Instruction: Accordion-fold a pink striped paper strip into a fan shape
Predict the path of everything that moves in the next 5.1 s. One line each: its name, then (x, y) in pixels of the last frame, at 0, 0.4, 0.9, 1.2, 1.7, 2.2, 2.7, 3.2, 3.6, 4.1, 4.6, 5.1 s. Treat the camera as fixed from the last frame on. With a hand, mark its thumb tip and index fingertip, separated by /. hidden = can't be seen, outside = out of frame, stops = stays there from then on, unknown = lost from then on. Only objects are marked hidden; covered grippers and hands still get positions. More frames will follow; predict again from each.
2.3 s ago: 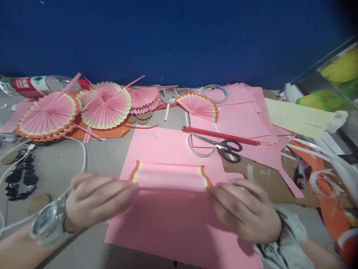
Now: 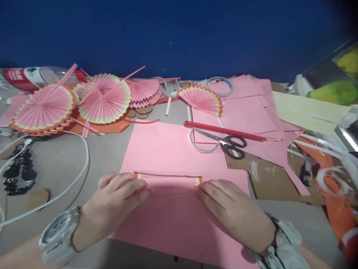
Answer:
pink paper strip with orange and yellow striped ends: (169, 182) (172, 181) (174, 195) (173, 186) (172, 183) (170, 186) (168, 189) (169, 198) (169, 190) (169, 183) (167, 184) (167, 186)
left hand: (138, 192)/(148, 192) (143, 187)/(150, 185) (149, 186)/(152, 189) (149, 179)/(147, 178) (155, 177)/(159, 180) (126, 190)/(144, 183) (123, 205)/(143, 184) (136, 185)/(139, 183) (139, 192)/(150, 182) (142, 181)/(145, 177) (125, 185)/(136, 181) (127, 187)/(134, 182)
right hand: (211, 198)/(197, 194) (204, 189)/(199, 188) (205, 179)/(206, 188) (199, 176)/(200, 181) (190, 179)/(185, 181) (213, 193)/(196, 185) (212, 202)/(196, 181) (202, 187)/(200, 187) (203, 187)/(199, 187) (203, 179)/(196, 179) (208, 187)/(198, 185) (210, 188)/(202, 185)

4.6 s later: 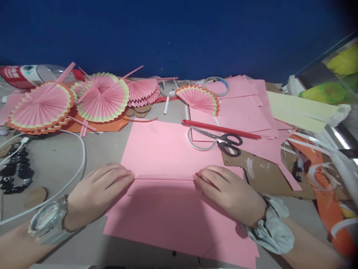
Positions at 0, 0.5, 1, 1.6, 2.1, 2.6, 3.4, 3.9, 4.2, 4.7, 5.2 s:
pink paper strip with orange and yellow striped ends: (165, 182) (165, 183) (165, 185) (166, 186) (166, 189) (173, 173) (171, 175) (177, 183) (179, 187) (179, 185) (178, 198)
left hand: (124, 183)/(134, 178) (126, 184)/(132, 180) (121, 186)/(135, 185) (136, 182)/(137, 181) (138, 186)/(140, 187) (134, 176)/(143, 176) (160, 180)/(162, 181) (168, 184)/(167, 189) (162, 188)/(166, 194) (159, 186)/(152, 194) (143, 193)/(145, 198)
right hand: (205, 183)/(196, 182) (207, 184)/(200, 182) (207, 187)/(200, 188) (195, 183)/(197, 184) (204, 186)/(197, 185) (211, 184)/(205, 187) (187, 181)/(180, 182) (188, 186)/(189, 186) (191, 183)/(196, 192) (198, 179)/(199, 185) (203, 189)/(204, 194)

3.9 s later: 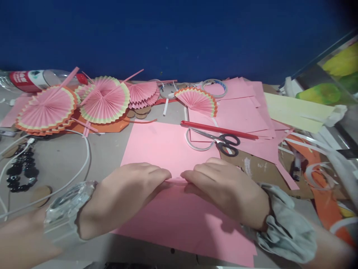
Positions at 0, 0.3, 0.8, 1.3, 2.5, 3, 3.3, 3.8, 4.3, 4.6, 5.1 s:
pink paper strip with orange and yellow striped ends: (176, 182) (177, 185) (178, 183) (177, 196) (174, 180) (173, 178) (172, 178) (174, 181) stops
left hand: (167, 182)/(166, 187) (161, 186)/(165, 192) (159, 184)/(152, 192) (143, 191)/(145, 196) (160, 186)/(166, 185) (156, 183)/(156, 190) (146, 182)/(147, 187) (141, 185)/(146, 185) (142, 180)/(143, 182) (143, 179)/(142, 178) (141, 185)/(153, 181)
right hand: (186, 184)/(188, 184) (189, 181)/(194, 191) (196, 178)/(197, 184) (201, 187)/(202, 192) (183, 185)/(181, 191) (185, 185)/(183, 190) (198, 184)/(198, 188) (206, 191)/(201, 190) (205, 186)/(206, 191) (206, 181)/(209, 185) (214, 193)/(201, 187)

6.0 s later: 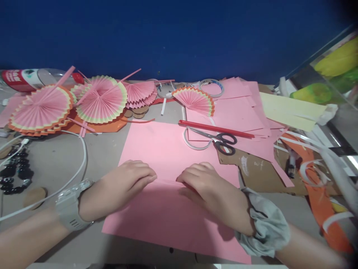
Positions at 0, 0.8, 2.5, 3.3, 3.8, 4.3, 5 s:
pink paper strip with orange and yellow striped ends: (168, 185) (174, 198) (173, 191) (173, 190) (171, 185) (172, 175) (170, 176)
left hand: (154, 179)/(155, 185) (168, 194)/(171, 197) (151, 190)/(153, 184) (149, 184)/(144, 190) (149, 182)/(144, 186) (164, 181)/(159, 173) (161, 171)/(161, 170)
right hand: (180, 188)/(181, 187) (182, 191)/(193, 202) (204, 183)/(215, 195) (196, 184)/(205, 192) (193, 184)/(200, 187) (187, 174)/(192, 175) (178, 171)/(179, 172)

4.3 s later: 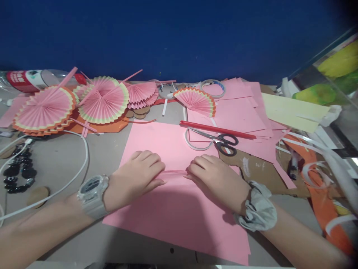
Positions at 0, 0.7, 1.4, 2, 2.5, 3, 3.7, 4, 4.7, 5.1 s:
left hand: (164, 181)/(160, 173) (162, 171)/(162, 170) (141, 171)/(147, 170) (135, 171)/(143, 172) (138, 171)/(141, 169) (132, 172)/(142, 172) (130, 197)/(141, 175) (132, 180)/(142, 175) (143, 178)/(143, 174) (135, 172)/(142, 169)
right hand: (187, 175)/(193, 175) (179, 171)/(179, 172) (199, 173)/(190, 171) (203, 174)/(198, 172) (202, 172)/(198, 170) (206, 173)/(198, 173) (213, 193)/(199, 175) (204, 183)/(199, 179) (199, 178)/(197, 179) (212, 174)/(201, 171)

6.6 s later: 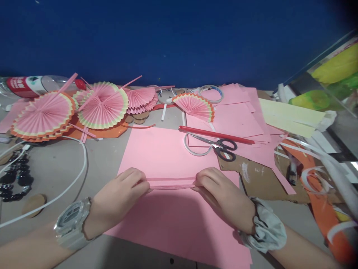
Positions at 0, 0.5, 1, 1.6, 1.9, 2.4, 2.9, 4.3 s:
pink paper strip with orange and yellow striped ends: (171, 183) (171, 183) (173, 181) (172, 190) (175, 194) (177, 195) (172, 189) (171, 188)
left hand: (140, 188)/(146, 193) (143, 184)/(145, 189) (142, 189)/(152, 182) (149, 184)/(148, 189) (167, 200)/(166, 196) (172, 189)/(162, 203) (166, 188)/(165, 190) (136, 185)/(147, 188)
right hand: (197, 187)/(198, 189) (201, 183)/(202, 189) (207, 190)/(196, 185) (198, 184)/(198, 190) (196, 186)/(196, 194) (187, 189)/(187, 196) (182, 188)/(183, 190) (201, 190)/(197, 192)

